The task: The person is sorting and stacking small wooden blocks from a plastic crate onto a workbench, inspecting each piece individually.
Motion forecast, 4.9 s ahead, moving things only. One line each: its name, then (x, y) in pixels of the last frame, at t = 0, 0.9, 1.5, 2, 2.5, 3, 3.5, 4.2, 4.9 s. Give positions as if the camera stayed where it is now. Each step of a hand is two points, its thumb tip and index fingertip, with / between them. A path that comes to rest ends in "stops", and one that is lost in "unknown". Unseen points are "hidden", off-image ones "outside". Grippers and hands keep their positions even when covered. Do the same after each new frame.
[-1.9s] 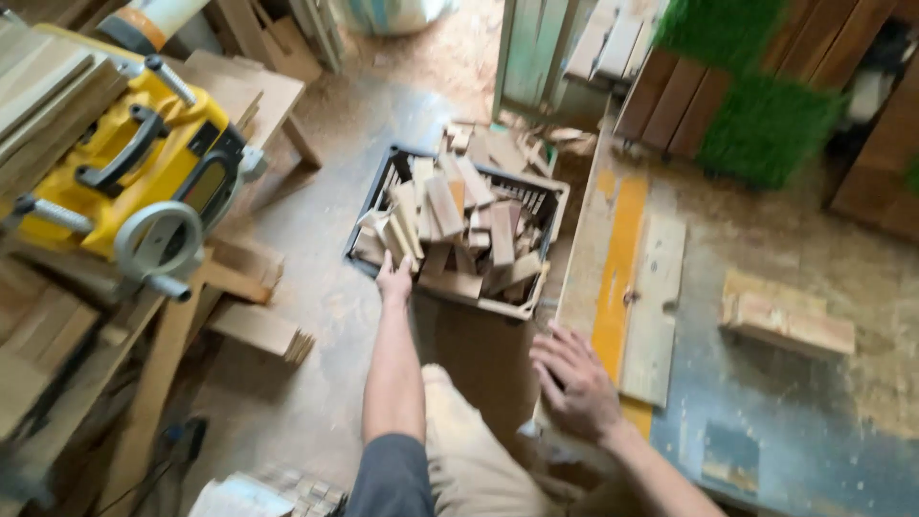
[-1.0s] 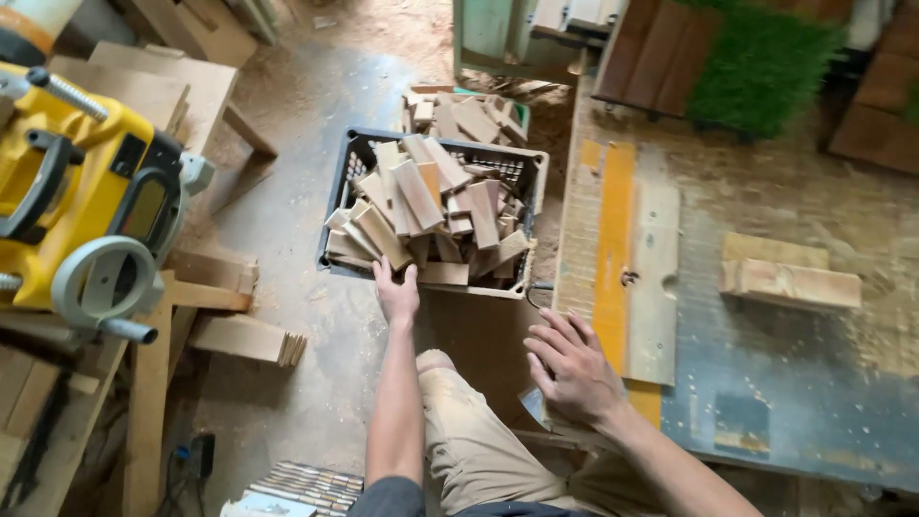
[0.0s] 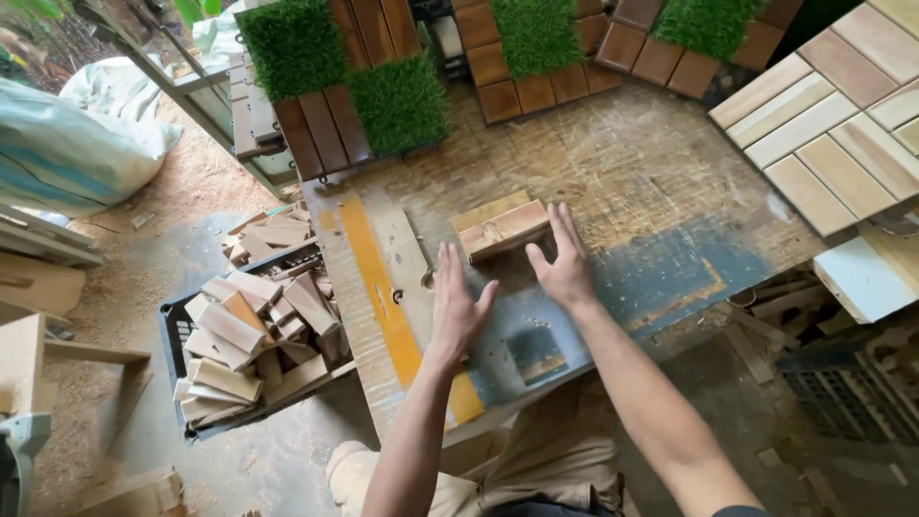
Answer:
wooden block with a knot: (505, 230) (374, 379) (374, 377) (373, 340) (366, 315) (363, 301) (349, 286) (372, 380) (368, 339)
left hand: (496, 285)/(451, 243) (327, 384)/(329, 396) (370, 391)/(341, 366) (372, 352)/(352, 337) (366, 326)/(345, 311) (362, 312)/(343, 297) (359, 299)/(341, 297) (335, 397)/(314, 384) (369, 352)/(346, 337)
right hand: (531, 248)/(551, 205) (397, 368)/(393, 354) (390, 387)/(384, 359) (384, 348)/(380, 323) (376, 321)/(372, 298) (370, 308)/(366, 284) (363, 307)/(358, 278) (393, 393)/(381, 369) (374, 346)/(375, 325)

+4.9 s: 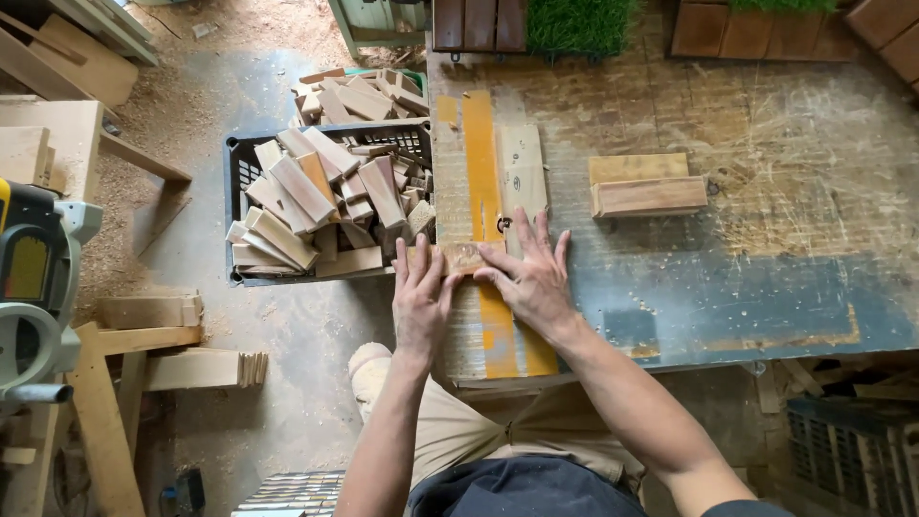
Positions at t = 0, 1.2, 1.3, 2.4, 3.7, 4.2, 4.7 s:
wooden block with a knot: (457, 258) (454, 226) (453, 226) (453, 222) (453, 215) (453, 190) (452, 191)
left hand: (459, 274)/(440, 249) (457, 242)/(440, 219) (458, 242)/(439, 218) (459, 237)/(439, 214) (458, 230)/(439, 208) (458, 205)/(438, 181) (440, 208)/(430, 181)
right hand: (476, 273)/(478, 250) (473, 241)/(475, 215) (473, 240)/(476, 215) (471, 239)/(475, 212) (469, 230)/(474, 204) (466, 203)/(468, 178) (476, 187)/(479, 149)

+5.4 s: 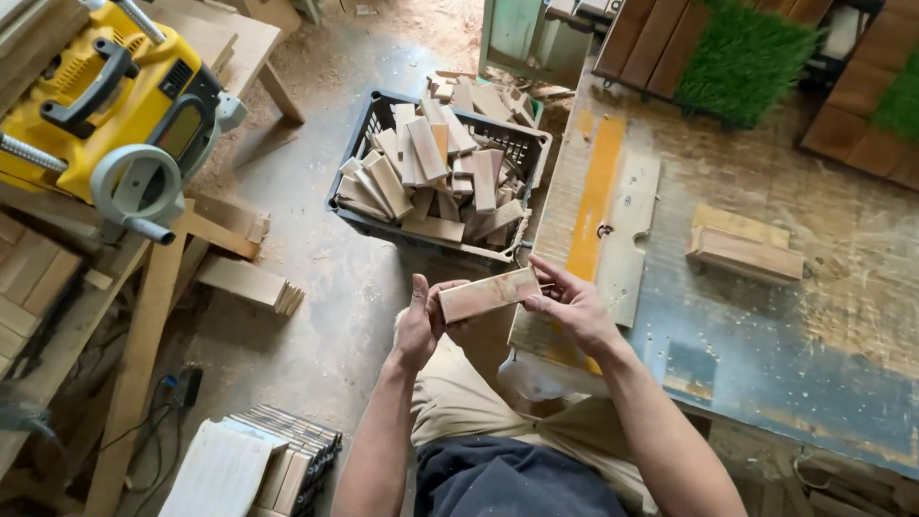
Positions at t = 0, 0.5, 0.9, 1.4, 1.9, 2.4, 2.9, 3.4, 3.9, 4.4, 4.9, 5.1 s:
wooden block with a knot: (488, 294) (491, 299) (472, 265) (480, 180) stops
pinkish-brown wooden block: (751, 254) (751, 254) (751, 254) (751, 254) (751, 254) (751, 254) (716, 263) (536, 274) (540, 275) (553, 244) (561, 224) (560, 222)
left hand: (412, 275)/(466, 282) (442, 290)/(463, 284) (441, 284)/(446, 279) (474, 201)/(467, 219) (490, 245)/(487, 241) (678, 277)/(681, 249) (690, 288)/(694, 247) (523, 272)/(506, 246) (544, 273)/(525, 241) (571, 253)/(560, 225) (574, 235)/(562, 207) (573, 234)/(563, 206)
right hand: (528, 301)/(536, 254) (531, 310)/(539, 269) (523, 289)/(526, 270) (518, 284)/(513, 270) (527, 284)/(522, 271) (734, 280)/(732, 266) (748, 298)/(775, 280) (583, 291)/(593, 277) (568, 293)/(586, 266) (575, 258)/(589, 235) (578, 240)/(591, 214) (577, 238)/(592, 211)

